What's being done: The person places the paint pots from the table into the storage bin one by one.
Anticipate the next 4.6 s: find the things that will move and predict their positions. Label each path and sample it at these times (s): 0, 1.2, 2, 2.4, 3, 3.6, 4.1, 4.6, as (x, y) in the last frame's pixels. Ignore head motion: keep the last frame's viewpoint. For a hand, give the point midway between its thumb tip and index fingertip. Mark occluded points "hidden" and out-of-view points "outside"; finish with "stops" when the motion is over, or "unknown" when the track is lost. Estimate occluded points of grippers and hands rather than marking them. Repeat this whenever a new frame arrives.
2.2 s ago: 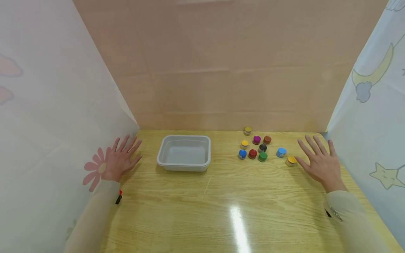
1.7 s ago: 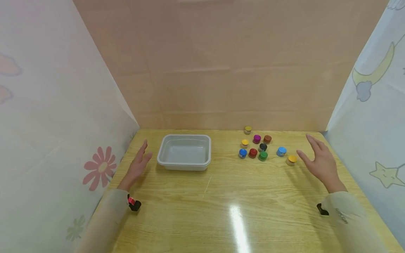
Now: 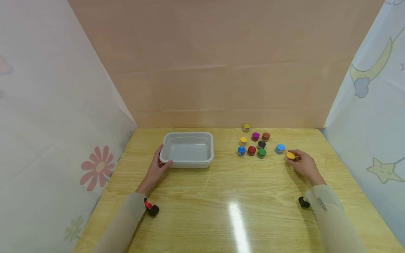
white plastic storage bin: (187, 150) (190, 149) (191, 149) (191, 149) (191, 149) (193, 149) (199, 149) (202, 149)
yellow paint pot: (290, 157) (290, 156) (290, 155) (290, 151) (287, 143) (281, 142) (273, 139) (265, 136)
right hand: (293, 156) (293, 156) (292, 155) (291, 150) (288, 141) (284, 139) (277, 137) (268, 134)

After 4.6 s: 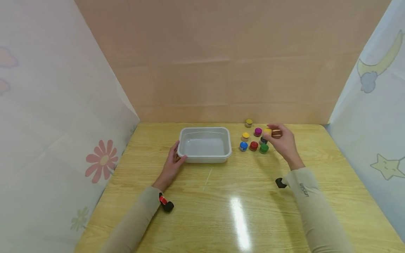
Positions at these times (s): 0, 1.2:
yellow paint pot: (267, 132) (248, 131)
right hand: (270, 130) (249, 130)

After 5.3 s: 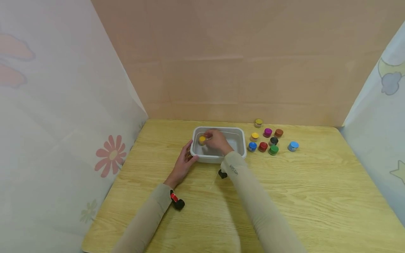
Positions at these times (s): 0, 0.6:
right hand: (206, 139) (233, 131)

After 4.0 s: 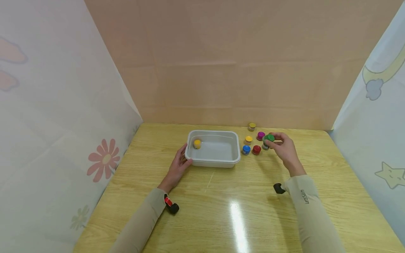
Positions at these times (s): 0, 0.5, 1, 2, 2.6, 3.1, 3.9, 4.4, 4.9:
green paint pot: (269, 139) (265, 138) (258, 139) (231, 137) (220, 136) (212, 139) (205, 144) (203, 147) (198, 150)
right hand: (273, 137) (268, 137) (259, 138) (230, 136) (220, 135) (212, 137) (207, 143) (205, 147) (201, 151)

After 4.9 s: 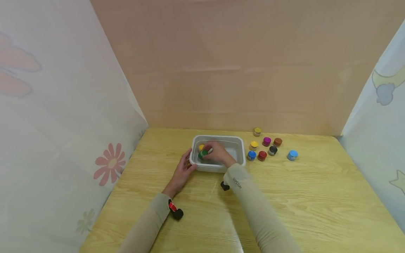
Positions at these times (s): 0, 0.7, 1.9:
right hand: (206, 156) (205, 156) (220, 150)

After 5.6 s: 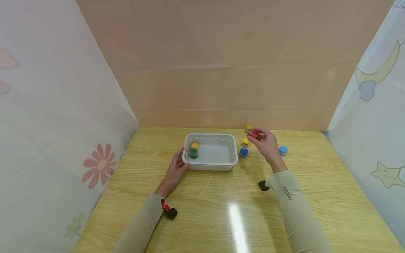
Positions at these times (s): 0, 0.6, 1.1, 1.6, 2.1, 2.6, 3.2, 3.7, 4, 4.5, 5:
red paint pot: (253, 135) (243, 138) (227, 142) (214, 145) (205, 147) (198, 152) (196, 157) (197, 157) (197, 158) stops
right hand: (253, 133) (244, 135) (229, 140) (217, 141) (209, 145) (202, 152) (199, 158) (198, 160) (198, 160) (199, 159) (205, 149)

